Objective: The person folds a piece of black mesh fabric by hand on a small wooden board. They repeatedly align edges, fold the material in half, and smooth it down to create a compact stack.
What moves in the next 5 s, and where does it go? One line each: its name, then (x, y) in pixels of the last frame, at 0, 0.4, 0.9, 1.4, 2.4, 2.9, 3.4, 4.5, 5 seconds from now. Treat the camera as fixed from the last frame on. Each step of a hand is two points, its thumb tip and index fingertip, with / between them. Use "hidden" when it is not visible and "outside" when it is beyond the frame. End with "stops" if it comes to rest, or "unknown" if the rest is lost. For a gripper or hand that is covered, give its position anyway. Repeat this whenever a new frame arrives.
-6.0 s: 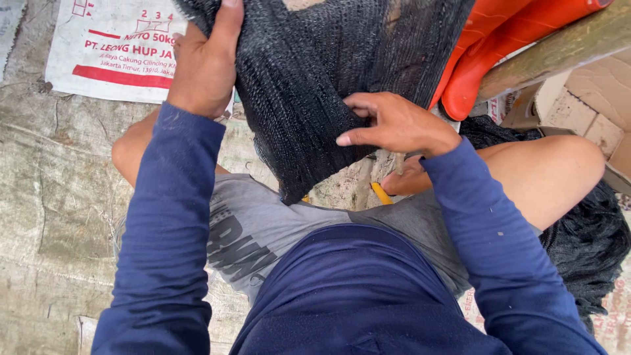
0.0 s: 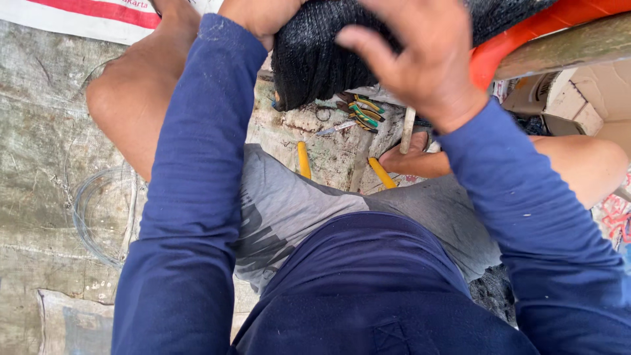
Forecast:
wooden board wrapped in black mesh: (360, 39) (388, 48) (388, 45) (413, 40) (410, 34) (387, 47) (368, 33) (451, 14) (425, 15)
left hand: (328, 2)/(324, 7) (314, 11)/(317, 13) (315, 16)/(326, 21) (282, 26)/outside (340, 79)/(332, 34) (342, 79)/outside outside outside (246, 5)/outside

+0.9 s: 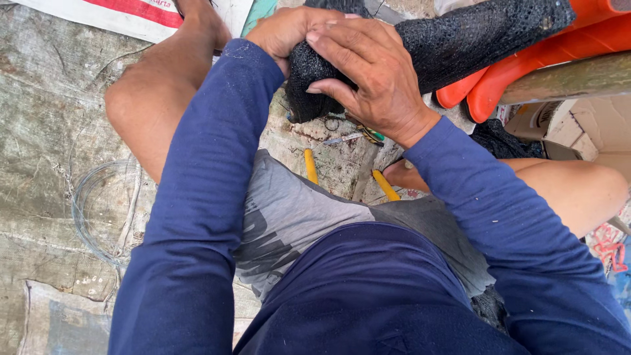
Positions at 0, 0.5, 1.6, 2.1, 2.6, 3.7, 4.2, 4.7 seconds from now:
wooden board wrapped in black mesh: (414, 54) (444, 53) (438, 46) (411, 56) (393, 39) (487, 31) (459, 29) (422, 37)
left hand: (342, 16)/(351, 22) (311, 25)/outside (360, 84)/(357, 36) (364, 84)/outside outside outside (279, 2)/outside outside
right hand: (311, 92)/(314, 42) (343, 66)/(354, 18) (403, 24)/outside outside outside outside outside outside

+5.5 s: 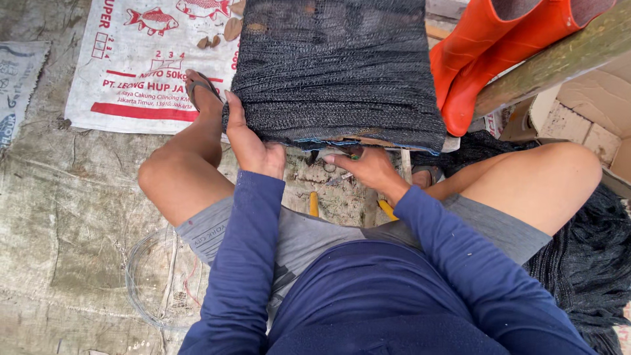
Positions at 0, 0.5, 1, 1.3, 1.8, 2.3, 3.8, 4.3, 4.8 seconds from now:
wooden board wrapped in black mesh: (337, 59) (342, 65) (274, 53) (334, 92) (342, 118) (343, 121) (357, 125) (363, 118) (362, 120)
left hand: (228, 93)/(246, 78) (228, 89)/(250, 71) (272, 45)/(244, 38) (358, 144)/(330, 100) (366, 191)/(362, 141) (361, 196)/(375, 153) (298, 155)/(300, 145) (369, 179)/(381, 146) (380, 167)/(386, 159)
right hand: (328, 163)/(341, 148) (316, 175)/(330, 164) (347, 112)/(338, 97) (365, 83)/(341, 96) (374, 141)/(359, 145) (386, 145)/(373, 148) (408, 144)/(401, 148) stops

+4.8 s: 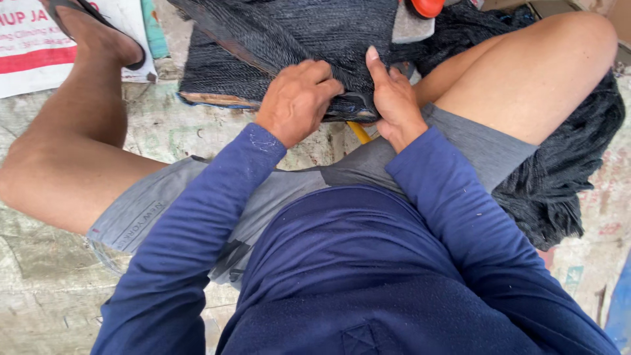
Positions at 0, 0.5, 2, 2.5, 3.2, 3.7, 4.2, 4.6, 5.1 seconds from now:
wooden board wrapped in black mesh: (301, 30) (299, 37) (287, 32) (284, 27) (292, 6) (288, 8) (280, 12) (278, 11) (261, 11)
left hand: (333, 103)/(338, 90) (321, 103)/(331, 89) (297, 96)/(276, 68) (279, 104)/(282, 93) (310, 113)/(324, 40) (325, 122)/(355, 58) (326, 129)/(366, 78) (308, 113)/(319, 36) (312, 114)/(323, 28)
right hand: (375, 52)/(365, 63) (373, 51)/(361, 63) (340, 82)/(345, 64) (345, 74)/(347, 61) (342, 81)/(349, 64) (387, 47)/(355, 44) (373, 53)/(359, 60) (352, 61)/(330, 66) (311, 52)/(296, 56)

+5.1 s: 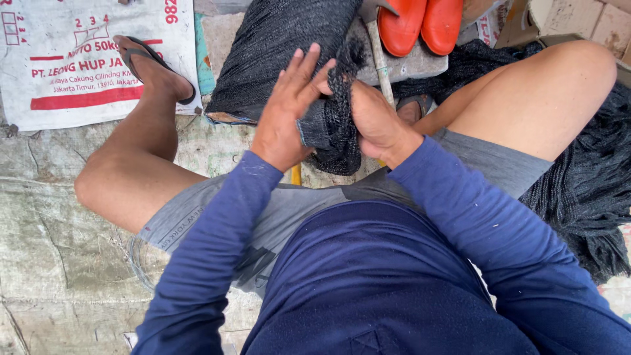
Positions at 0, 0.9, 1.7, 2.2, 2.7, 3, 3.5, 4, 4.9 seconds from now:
wooden board wrapped in black mesh: (286, 49) (253, 61) (229, 61) (220, 74) (227, 80) (228, 75) (227, 73) (234, 81) (244, 74)
left hand: (328, 132)/(336, 60) (198, 80)/(182, 38) (203, 82)/(155, 30) (199, 88)/(153, 35) (190, 99)/(158, 67) (189, 114)/(163, 91) (183, 110)/(166, 94) (175, 112)/(170, 107) (179, 112)/(176, 106)
right hand: (326, 79)/(314, 83) (209, 105)/(212, 105) (189, 150)/(192, 90) unknown

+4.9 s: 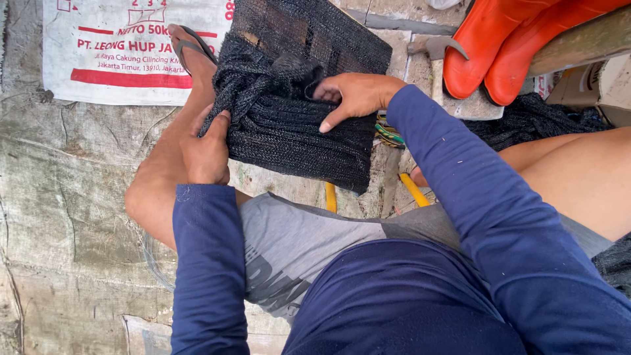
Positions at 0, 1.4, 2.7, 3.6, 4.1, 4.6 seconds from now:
wooden board wrapped in black mesh: (301, 84) (302, 81) (319, 25) (322, 43) (325, 53) (328, 54)
left hand: (226, 115)/(221, 105) (240, 112)/(229, 106) (258, 94)/(262, 89) (278, 103)/(271, 66) (281, 74)/(259, 55) (291, 79)/(275, 59)
right hand: (319, 123)/(319, 95) (249, 70)/(258, 53) (393, 66)/(409, 48) (304, 81)/(290, 55) (296, 79)/(285, 51) (342, 51)/(350, 18)

